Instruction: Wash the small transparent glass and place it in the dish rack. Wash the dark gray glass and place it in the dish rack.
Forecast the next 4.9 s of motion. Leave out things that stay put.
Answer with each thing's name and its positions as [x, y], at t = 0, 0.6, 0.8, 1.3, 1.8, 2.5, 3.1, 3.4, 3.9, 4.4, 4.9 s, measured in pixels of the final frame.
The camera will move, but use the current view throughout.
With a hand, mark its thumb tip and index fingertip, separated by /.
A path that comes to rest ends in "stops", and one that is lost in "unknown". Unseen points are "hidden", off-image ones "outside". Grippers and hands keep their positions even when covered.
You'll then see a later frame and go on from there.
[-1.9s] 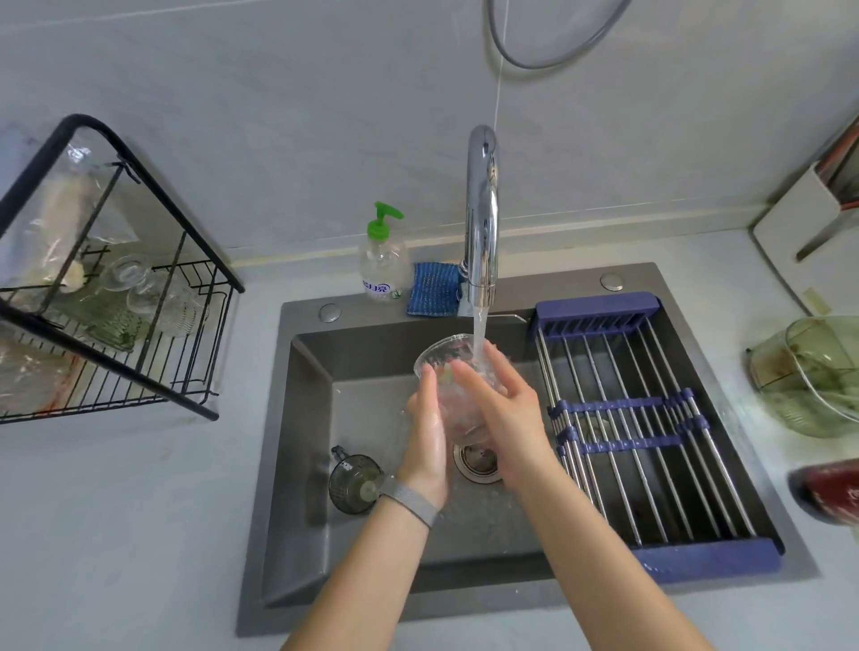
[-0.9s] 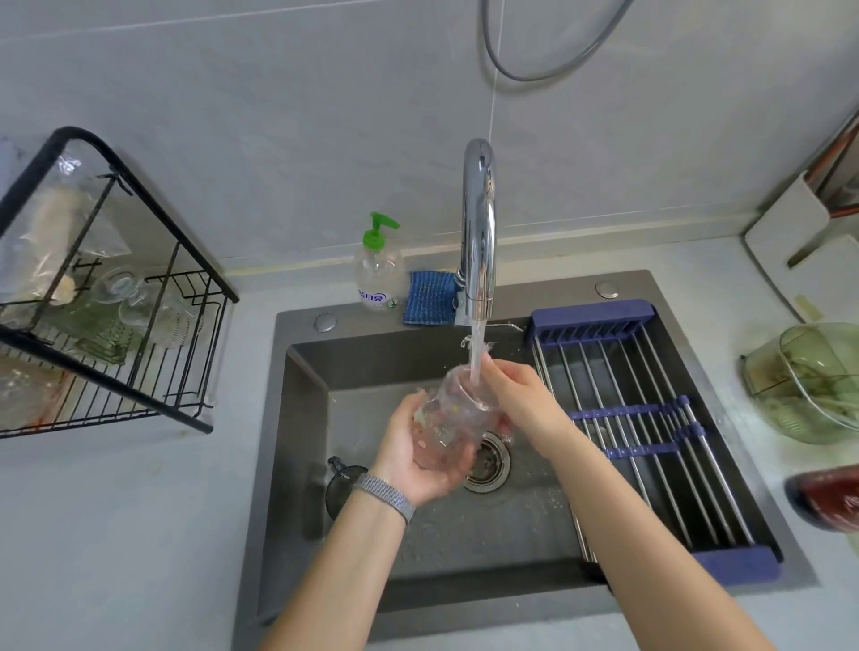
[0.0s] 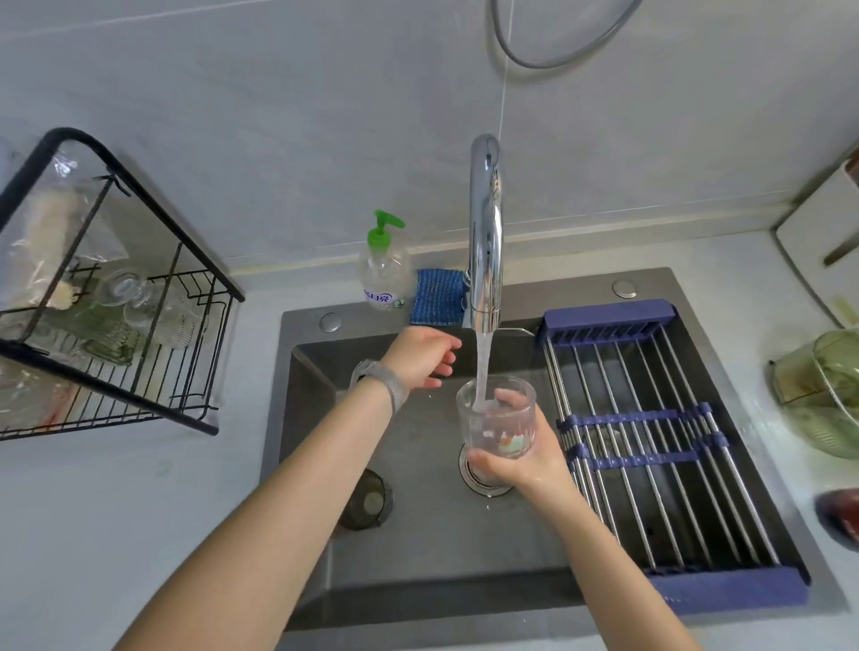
small transparent glass: [498, 419] [515, 451] [519, 473] [490, 505] [465, 509] [473, 537] [132, 539] outside [60, 378] [63, 387] [63, 387]
chrome faucet lever: [517, 330] [523, 311] [510, 318] stops
left hand: [450, 341]/[461, 347] [504, 313]/[525, 319] [454, 361]/[468, 357] [358, 497]/[374, 489] [300, 530]/[311, 522] [439, 494]/[496, 514] [33, 583]/[51, 559] outside outside outside/[7, 499] [210, 525]/[206, 524]
right hand: [468, 462]/[492, 399] [486, 490]/[512, 425] [495, 512]/[515, 448] [497, 561]/[512, 507] [472, 569]/[485, 522] [439, 593]/[484, 486] [61, 560]/[117, 465] outside [6, 396]/[46, 350] [51, 470]/[54, 418] [332, 536]/[382, 453]

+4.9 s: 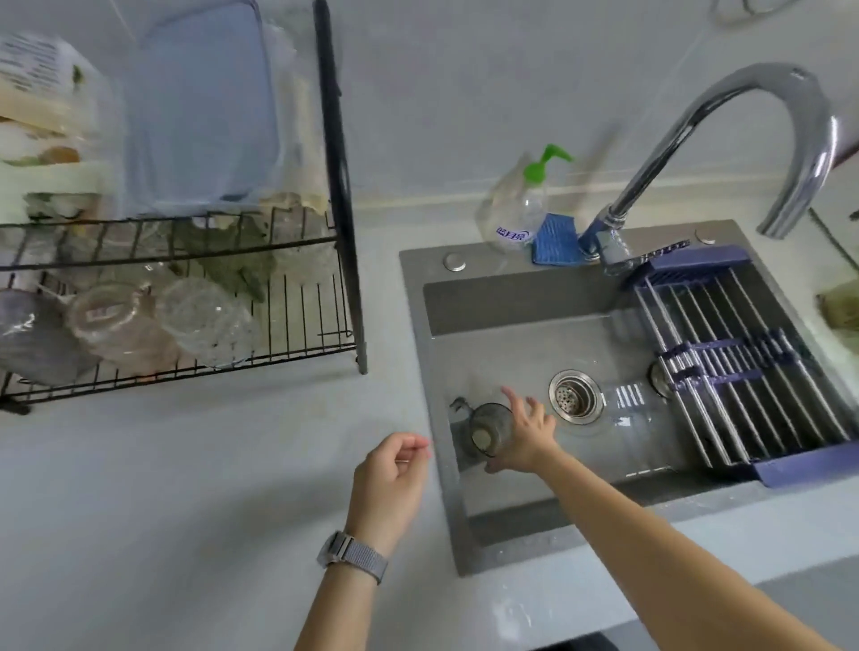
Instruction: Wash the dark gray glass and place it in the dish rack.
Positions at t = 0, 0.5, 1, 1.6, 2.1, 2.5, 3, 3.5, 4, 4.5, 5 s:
dark gray ribbed glass with handle: [489, 430] [520, 420] [611, 378] [666, 359] [665, 367] [646, 366] [641, 388] [655, 377] [634, 359] [644, 348] [676, 340]
chrome faucet lever: [654, 254] [654, 254] [676, 252] [716, 250] stops
left hand: [423, 452]/[432, 448] [497, 440]/[498, 426] [590, 358]/[629, 377] [652, 337]/[666, 356] [594, 382]/[604, 380] [574, 374]/[587, 369] [576, 373]/[590, 364] [643, 354]/[627, 368] [650, 337]/[640, 345] [652, 326]/[636, 331] [662, 284]/[607, 281]
right hand: [481, 465]/[507, 387] [519, 456]/[528, 386] [682, 282]/[686, 252] [747, 299]/[720, 273] [657, 370]/[647, 340] [624, 373]/[633, 341] [644, 353]/[612, 367] [668, 330]/[619, 352] [656, 331]/[625, 344] [682, 296]/[621, 321] [704, 280]/[633, 314]

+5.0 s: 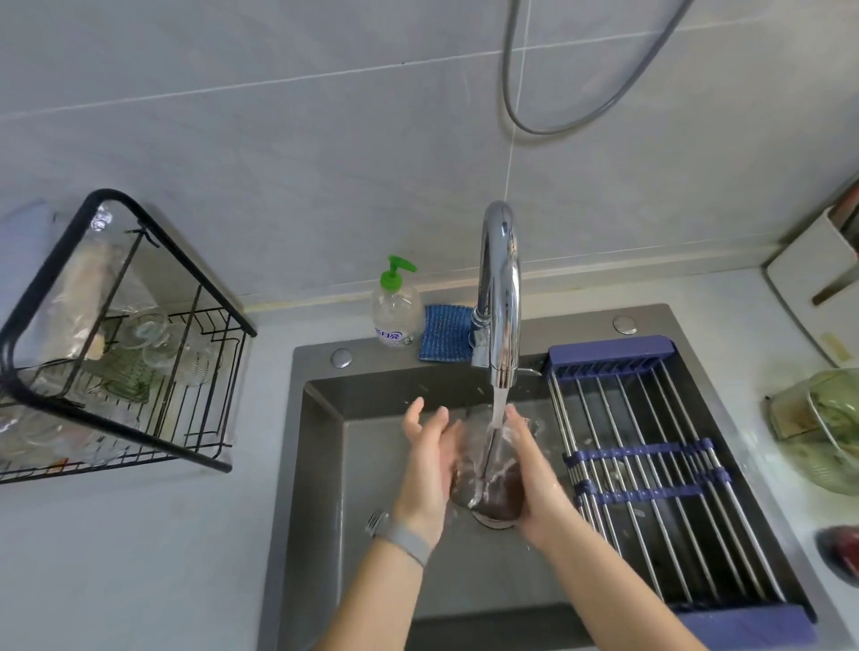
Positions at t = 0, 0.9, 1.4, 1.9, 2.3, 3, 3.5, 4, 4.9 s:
dark gray ribbed glass with handle: [489, 468] [500, 457] [476, 460] [476, 469] [512, 475] [506, 445] [451, 438] [470, 433] [465, 463]
left hand: [462, 409]/[435, 395] [516, 410]/[512, 426] [434, 403]/[450, 417] [495, 422]/[458, 420] [476, 415]/[478, 421] [509, 430]/[493, 422] [427, 400]/[456, 417] [465, 390]/[474, 412] [444, 412]/[470, 441]
right hand: [496, 409]/[470, 429] [525, 399]/[483, 421] [493, 425]/[506, 444] [488, 446]/[501, 445] [520, 417]/[486, 428] [518, 396]/[501, 413] [464, 453]/[492, 435] [482, 462]/[492, 452] [440, 527]/[442, 483]

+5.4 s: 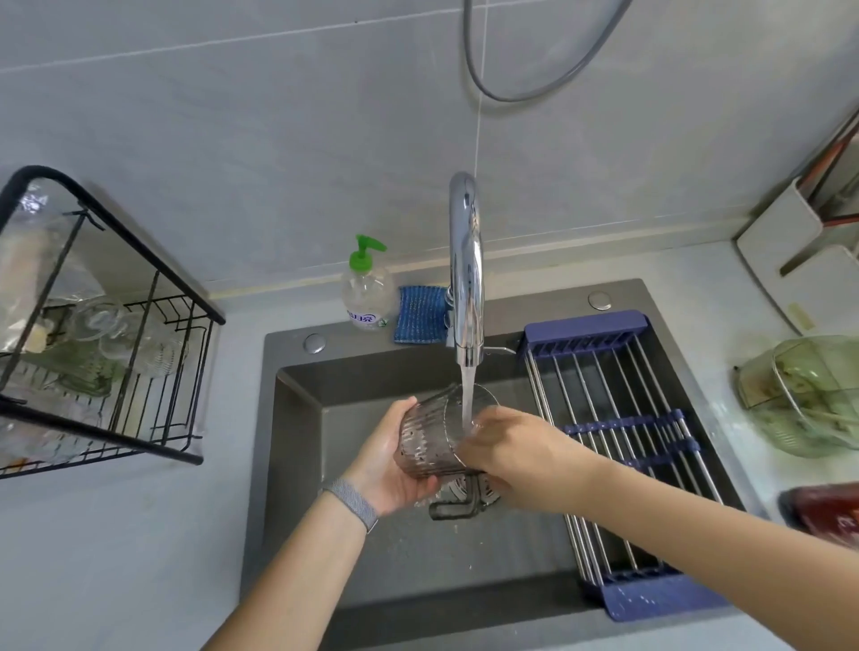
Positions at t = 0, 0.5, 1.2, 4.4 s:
dark gray ribbed glass with handle: [447, 432] [468, 458] [465, 443] [469, 451]
left hand: [423, 400]/[453, 434] [451, 407]/[465, 433] [443, 409]/[465, 429] [494, 455]/[485, 475]
right hand: [503, 478]/[470, 469] [477, 460]/[487, 398] [488, 431]/[495, 440] [475, 484]/[477, 411]

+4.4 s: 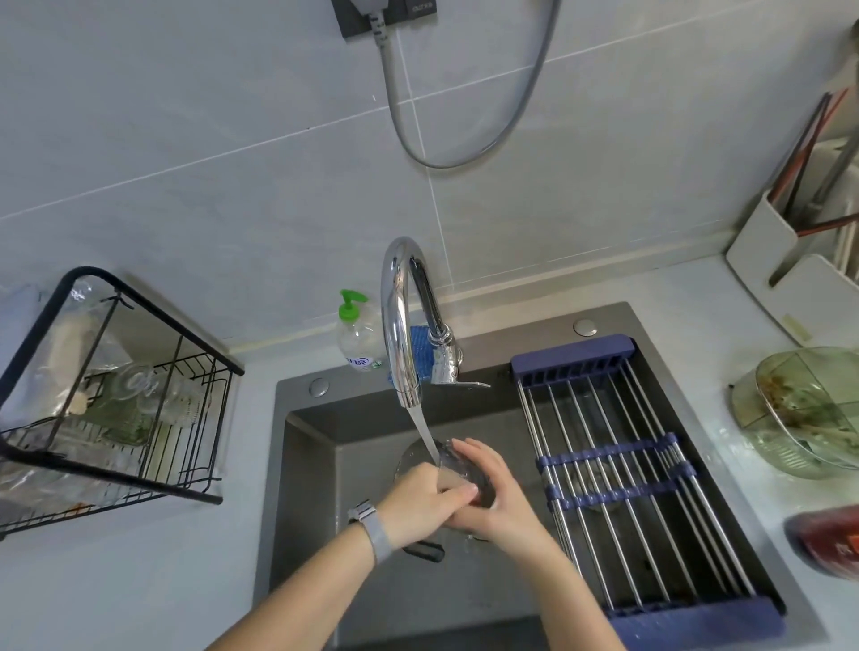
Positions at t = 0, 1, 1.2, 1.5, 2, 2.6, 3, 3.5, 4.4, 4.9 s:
dark gray ribbed glass with handle: [443, 483] [449, 477] [442, 475] [448, 488] [441, 476] [425, 486] [421, 505] [422, 490] [412, 450] [411, 467]
left hand: [470, 487]/[462, 507] [427, 433]/[439, 453] [423, 437]/[433, 461] [429, 448]/[438, 467] [418, 435]/[427, 459] [410, 452]/[410, 462] [415, 480]/[437, 482] [434, 470]/[390, 490] [420, 467]/[414, 439] [405, 469]/[431, 460]
right hand: [442, 515]/[449, 445] [458, 460]/[459, 444] [453, 441]/[445, 451] [461, 472]/[463, 456] [452, 451]/[459, 438] [443, 438]/[425, 448] [417, 457]/[428, 479] [422, 434]/[428, 439] [483, 412]/[460, 462] [426, 445]/[431, 518]

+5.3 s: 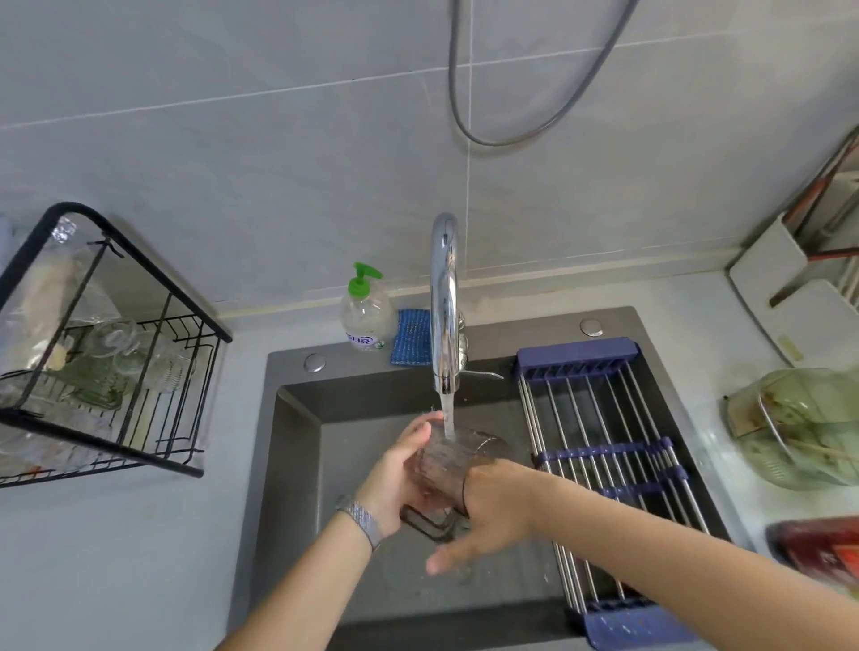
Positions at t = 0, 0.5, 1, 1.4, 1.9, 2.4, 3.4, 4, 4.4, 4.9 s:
dark gray ribbed glass with handle: [456, 470] [452, 472] [435, 450] [464, 460] [468, 464] [426, 453] [424, 455] [462, 456] [462, 456] [437, 445]
left hand: [439, 429]/[450, 421] [433, 436]/[445, 435] [415, 431]/[452, 439] [438, 423]/[469, 435] [448, 433]/[457, 431] [419, 435]/[435, 445] [418, 427]/[416, 425] [437, 392]/[447, 400] [444, 405]/[441, 418] [427, 418]/[434, 421]
right hand: [423, 559]/[430, 494] [490, 552]/[464, 503] [425, 485]/[455, 420] [422, 490]/[447, 440] [435, 475]/[466, 431] [448, 398]/[443, 411] [439, 413]/[444, 413] [445, 448]/[457, 426] [437, 443]/[453, 428] [462, 436]/[477, 409]

